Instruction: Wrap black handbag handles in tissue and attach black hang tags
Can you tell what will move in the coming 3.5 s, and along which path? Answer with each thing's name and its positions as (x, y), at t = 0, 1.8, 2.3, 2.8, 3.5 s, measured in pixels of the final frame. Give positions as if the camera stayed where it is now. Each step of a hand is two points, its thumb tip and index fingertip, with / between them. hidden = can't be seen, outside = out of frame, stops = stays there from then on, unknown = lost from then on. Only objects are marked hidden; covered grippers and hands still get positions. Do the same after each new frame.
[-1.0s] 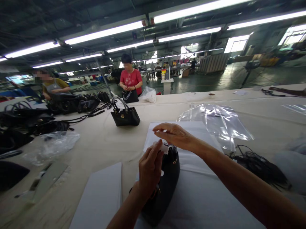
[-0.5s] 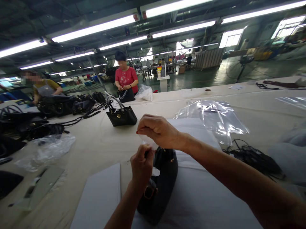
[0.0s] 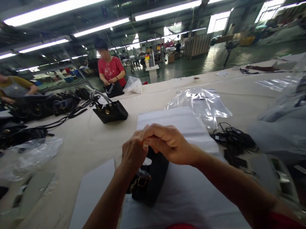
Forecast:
black handbag with gold emblem: (151, 175) hidden hidden (176, 152) (192, 146)
white tissue wrapping sheet: (184, 172) (177, 170) (178, 179) (177, 188) (189, 184)
right hand: (150, 137)/(149, 139) (216, 222)/(203, 198) outside outside outside

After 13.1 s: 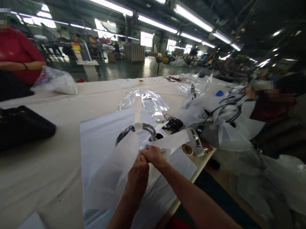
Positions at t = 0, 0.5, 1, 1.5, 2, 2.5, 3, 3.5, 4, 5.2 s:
black handbag with gold emblem: (141, 156) (139, 149) (137, 152) (132, 157) (142, 163) (144, 155) (140, 154) stops
white tissue wrapping sheet: (136, 162) (135, 150) (134, 159) (128, 161) (149, 157) (161, 148) (148, 149) stops
black hang tag with string: hidden hidden hidden hidden hidden hidden hidden (181, 129) (190, 128) (185, 131)
left hand: (138, 163)/(141, 157) (138, 156)/(138, 152) (139, 155)/(140, 157) (141, 155)/(139, 155) (144, 117)/(141, 119) (150, 116)/(147, 117) (164, 141)/(148, 142) (185, 156)/(177, 152) (195, 147)/(190, 143) (195, 151)/(193, 149)
right hand: (140, 153)/(143, 156) (139, 151)/(142, 153) (144, 153)/(142, 157) (144, 153)/(145, 154) (162, 186)/(160, 185) (179, 140)/(179, 139) (176, 143)/(177, 139) (181, 129)/(184, 130) (193, 130)/(194, 132) (191, 132)/(192, 134)

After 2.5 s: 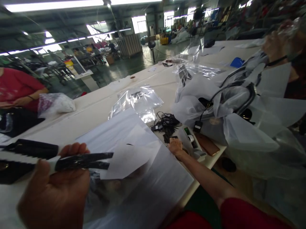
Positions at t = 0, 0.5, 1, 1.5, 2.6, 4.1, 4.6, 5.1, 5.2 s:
white tissue wrapping sheet: (115, 178) (96, 183) (96, 183) (96, 183) (96, 183) (96, 183) (90, 194) (110, 177) (113, 175)
black hang tag with string: hidden hidden (166, 133) (158, 141) (155, 145) hidden outside outside outside
left hand: (55, 159)/(72, 152) (91, 185)/(89, 179) (134, 197)/(130, 186) (167, 168)/(166, 158) (169, 172)/(170, 167) outside (42, 220)/(7, 214) unknown
right hand: (169, 145)/(170, 142) (168, 146)/(171, 141) (165, 133)/(170, 133) (160, 145)/(167, 145) (156, 149)/(165, 148) unknown

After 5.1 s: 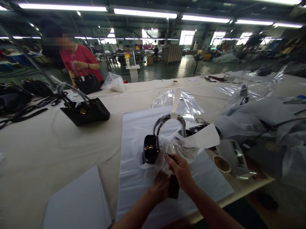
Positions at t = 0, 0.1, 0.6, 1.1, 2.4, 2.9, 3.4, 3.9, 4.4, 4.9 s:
black hang tag with string: (174, 186) (175, 181) (171, 165) (160, 157) (165, 188) (166, 164) (165, 160) (166, 158) stops
right hand: (166, 158)/(166, 162) (164, 150)/(164, 153) (159, 147)/(155, 146) (162, 151)/(162, 152) (167, 185)/(162, 177) (169, 163)/(165, 159) (166, 156)/(166, 154) (165, 163)/(160, 160) (159, 177)/(158, 172) (159, 173)/(158, 170)

